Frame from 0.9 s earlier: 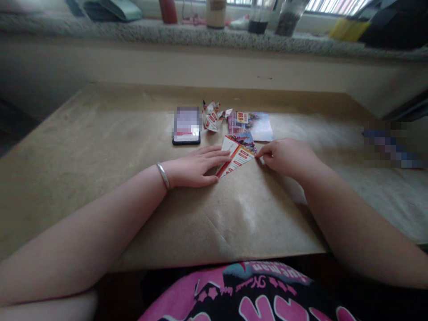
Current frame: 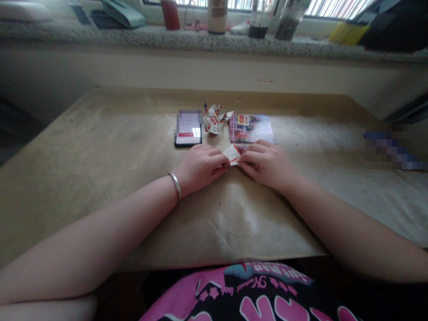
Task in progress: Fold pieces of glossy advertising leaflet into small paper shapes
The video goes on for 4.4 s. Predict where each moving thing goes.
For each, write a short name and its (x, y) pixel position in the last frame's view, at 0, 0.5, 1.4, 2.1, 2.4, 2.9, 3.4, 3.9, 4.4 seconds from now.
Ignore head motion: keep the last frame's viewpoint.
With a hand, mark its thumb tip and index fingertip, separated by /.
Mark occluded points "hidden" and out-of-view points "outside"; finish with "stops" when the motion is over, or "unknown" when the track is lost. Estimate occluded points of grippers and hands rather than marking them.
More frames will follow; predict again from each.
folded glossy leaflet sheet: (233, 155) (234, 154) (233, 151) (233, 157) (232, 157) (234, 155) (230, 164) (229, 165) (228, 168)
left hand: (227, 169)/(227, 167) (226, 161)/(224, 164) (210, 154)/(207, 158) (228, 162)/(222, 162) (226, 162)/(219, 164) (221, 163)/(214, 167) (224, 172)/(219, 175) (220, 170)/(228, 165) (219, 164)/(229, 160)
right hand: (241, 164)/(239, 165) (240, 162)/(240, 166) (255, 155)/(254, 159) (241, 164)/(239, 166) (242, 165)/(241, 167) (253, 162)/(253, 165) (256, 168)/(255, 170) (242, 163)/(244, 163) (242, 165)/(242, 166)

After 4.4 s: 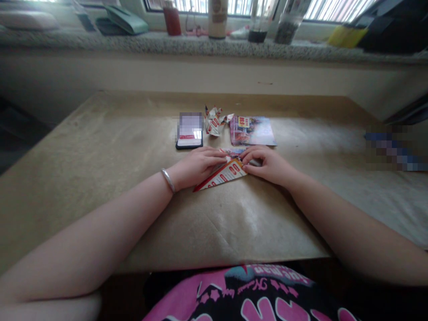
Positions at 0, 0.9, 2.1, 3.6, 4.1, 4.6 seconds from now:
folded glossy leaflet sheet: (229, 169) (230, 168) (231, 172) (228, 172) (227, 170) (228, 158)
left hand: (219, 166)/(230, 162) (218, 169)/(229, 161) (219, 166)/(227, 153) (202, 172)/(204, 171) (200, 171)/(203, 168) (200, 169)/(195, 172)
right hand: (243, 167)/(243, 168) (252, 167)/(247, 175) (244, 176)/(238, 175) (255, 179)/(247, 175) (255, 171)/(252, 175) (260, 169)/(259, 172)

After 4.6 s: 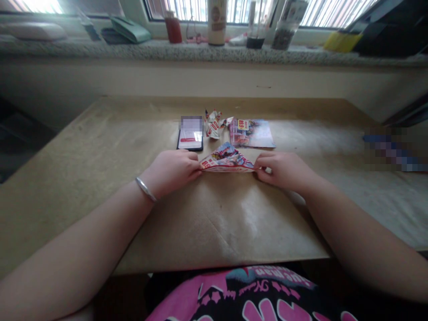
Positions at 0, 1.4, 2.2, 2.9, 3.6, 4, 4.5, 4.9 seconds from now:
left hand: (201, 171)/(196, 174) (200, 167)/(199, 167) (213, 182)/(218, 176) (218, 195)/(232, 183) (221, 195)/(227, 187) (223, 186)/(222, 184) (220, 169)/(211, 175) (217, 164)/(211, 169)
right hand: (259, 170)/(258, 174) (253, 170)/(260, 170) (250, 179)/(247, 175) (242, 181)/(238, 177) (240, 181)/(229, 176) (242, 182)/(233, 182) (241, 182)/(236, 182) (241, 174)/(235, 171)

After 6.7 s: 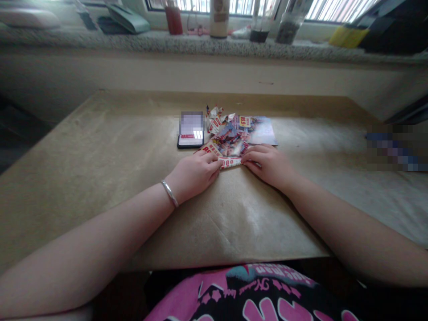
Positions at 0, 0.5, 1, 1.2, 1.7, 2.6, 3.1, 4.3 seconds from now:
left hand: (220, 170)/(222, 166) (216, 171)/(222, 165) (217, 171)/(217, 167) (217, 171)/(217, 166) (218, 170)/(218, 165) (223, 175)/(225, 163) (226, 181)/(227, 164) (230, 183)/(232, 166)
right hand: (245, 162)/(242, 163) (246, 170)/(238, 169) (245, 168)/(237, 168) (244, 168)/(237, 168) (244, 168)/(236, 167) (245, 169)/(238, 167) (249, 169)/(239, 167) (252, 168)/(246, 170)

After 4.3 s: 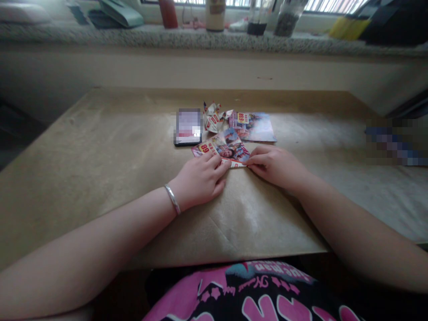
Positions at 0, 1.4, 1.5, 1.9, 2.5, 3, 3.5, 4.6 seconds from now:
right hand: (250, 165)/(243, 168) (256, 167)/(248, 170) (259, 167)/(251, 171) (264, 167)/(256, 170) (272, 162)/(264, 165) (254, 165)/(247, 165) (252, 166)/(249, 166) (252, 166)/(250, 169)

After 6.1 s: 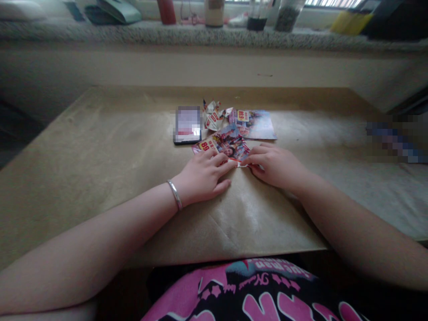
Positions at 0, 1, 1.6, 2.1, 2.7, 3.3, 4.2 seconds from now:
right hand: (252, 165)/(242, 166) (267, 166)/(258, 170) (270, 162)/(261, 167) (255, 166)/(245, 170) (261, 166)/(249, 170) (251, 166)/(237, 169) (249, 165)/(239, 169)

